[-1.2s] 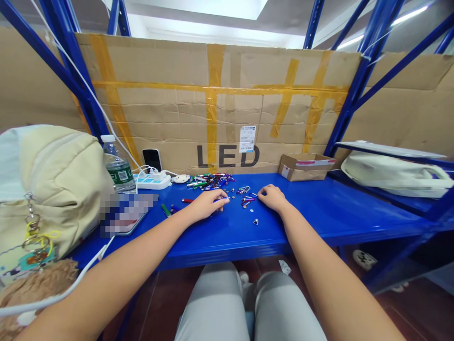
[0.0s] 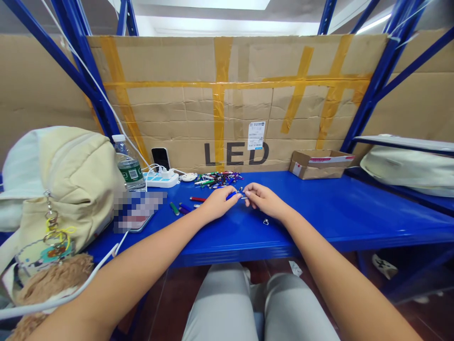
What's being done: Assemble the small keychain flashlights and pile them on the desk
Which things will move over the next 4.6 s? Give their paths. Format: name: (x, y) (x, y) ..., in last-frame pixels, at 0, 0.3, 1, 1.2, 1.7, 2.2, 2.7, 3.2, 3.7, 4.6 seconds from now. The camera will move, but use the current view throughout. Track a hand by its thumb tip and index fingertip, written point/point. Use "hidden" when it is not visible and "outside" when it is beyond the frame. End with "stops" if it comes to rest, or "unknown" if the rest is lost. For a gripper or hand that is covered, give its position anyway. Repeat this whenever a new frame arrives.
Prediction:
blue mini flashlight: (231, 195) (229, 194) (229, 194) (230, 197) (231, 198) (233, 193) (213, 187) (198, 183) (195, 186) (189, 192)
red mini flashlight: (198, 199) (198, 199) (198, 199) (198, 199) (198, 199) (198, 199) (198, 199) (198, 199) (200, 200) (217, 196)
left hand: (240, 194)/(238, 199) (238, 193)/(235, 198) (239, 192)/(236, 199) (242, 198)/(240, 202) (240, 198)/(238, 201) (239, 195)/(240, 191) (214, 177)/(216, 173) (204, 184)/(204, 183) (195, 201)/(199, 199) (221, 203)/(224, 199)
right hand: (245, 192)/(244, 194) (239, 200)/(238, 197) (243, 198)/(244, 196) (244, 197)/(244, 193) (243, 198)/(243, 196) (241, 198)/(242, 195) (261, 184)/(258, 187) (261, 188)/(261, 191) (260, 192)/(259, 195) (253, 206)/(255, 207)

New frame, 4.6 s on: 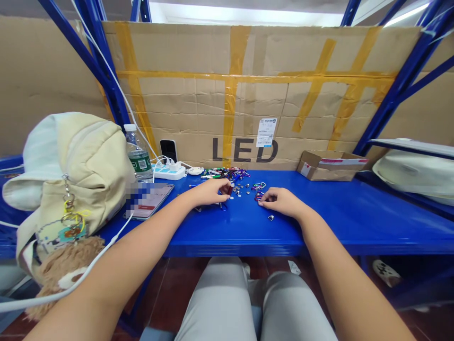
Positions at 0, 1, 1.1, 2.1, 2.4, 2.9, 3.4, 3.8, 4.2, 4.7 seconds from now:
red mini flashlight: (227, 189) (238, 196) (238, 195) (232, 192) (234, 192) (234, 191) (230, 190) (233, 191) stops
left hand: (228, 197)/(231, 193) (237, 204)/(240, 202) (237, 204)/(241, 202) (232, 200)/(234, 197) stops
right hand: (260, 203)/(262, 204) (246, 194)/(243, 192) (246, 193)/(243, 191) (248, 192)/(247, 193) (240, 185)/(239, 184) (245, 182)/(242, 178) (240, 196)/(239, 196) (242, 194)/(241, 194) (243, 189)/(243, 192) (239, 185)/(240, 187)

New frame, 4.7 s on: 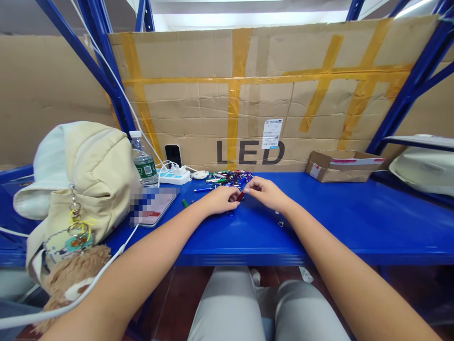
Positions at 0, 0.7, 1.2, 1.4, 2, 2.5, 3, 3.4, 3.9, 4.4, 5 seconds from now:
red mini flashlight: (240, 196) (239, 196) (240, 196) (240, 196) (240, 195) (233, 191) (234, 193) (240, 195) (241, 191) stops
left hand: (238, 204)/(240, 202) (237, 204)/(239, 201) (237, 204)/(239, 201) (237, 204)/(239, 201) (237, 203)/(239, 200) (232, 198)/(232, 196) (232, 200)/(233, 198) (238, 204)/(239, 201) (241, 196)/(243, 198) (242, 195)/(243, 199) (242, 193)/(243, 193)

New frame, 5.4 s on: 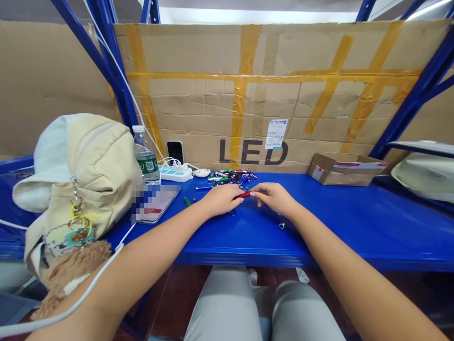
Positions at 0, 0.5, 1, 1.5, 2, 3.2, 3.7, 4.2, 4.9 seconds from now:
red mini flashlight: (244, 195) (249, 192) (249, 191) (252, 190) (249, 195) (246, 196) (249, 190) (245, 188) (245, 192)
red carabiner clip: hidden hidden hidden hidden hidden hidden hidden (269, 199) (252, 214)
left hand: (243, 200)/(246, 198) (243, 195)/(242, 195) (245, 195)/(243, 193) (246, 190)/(246, 192) (247, 200)/(251, 196) (245, 199)/(248, 196) (247, 193)/(248, 190) (245, 191)/(247, 188) (244, 195)/(242, 198)
right hand: (250, 193)/(250, 196) (253, 191)/(259, 200) (253, 185)/(257, 198) (254, 184)/(260, 198) (253, 187)/(260, 203) (251, 196)/(256, 202) (255, 187)/(259, 201) (267, 203)/(273, 205) (251, 214)/(256, 213)

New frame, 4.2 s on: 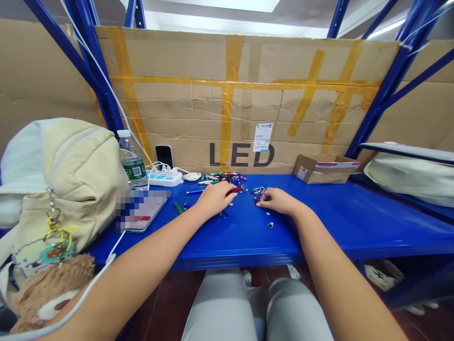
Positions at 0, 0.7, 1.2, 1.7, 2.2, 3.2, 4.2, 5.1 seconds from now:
red mini flashlight: (235, 190) (235, 194) (238, 198) (233, 194) (231, 193) (234, 195) (223, 182) (209, 175)
red carabiner clip: (258, 200) (243, 216) (248, 201) (242, 195) (240, 196) (243, 192) hidden hidden
left hand: (235, 194)/(237, 190) (234, 198)/(233, 201) (241, 203)/(243, 202) (241, 195)/(235, 202) (239, 194)/(231, 202) (241, 196)/(236, 203) (227, 181)/(229, 183) (217, 176)/(216, 175)
right hand: (257, 204)/(262, 206) (241, 215)/(246, 214) (244, 201)/(247, 204) (244, 194)/(246, 202) (241, 202)/(242, 202) (244, 195)/(247, 197) (253, 185)/(256, 192) (258, 187)/(262, 193)

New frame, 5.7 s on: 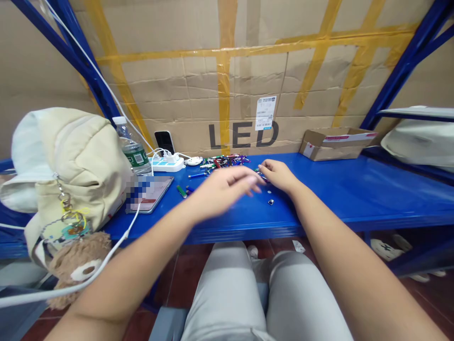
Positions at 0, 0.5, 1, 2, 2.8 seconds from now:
silver mini flashlight: (212, 189) (212, 189) (212, 189) (205, 167) (223, 168)
right hand: (259, 165)/(262, 171) (262, 165)/(264, 171) (261, 166)/(264, 172) (232, 178)/(227, 178) (230, 165)/(229, 166)

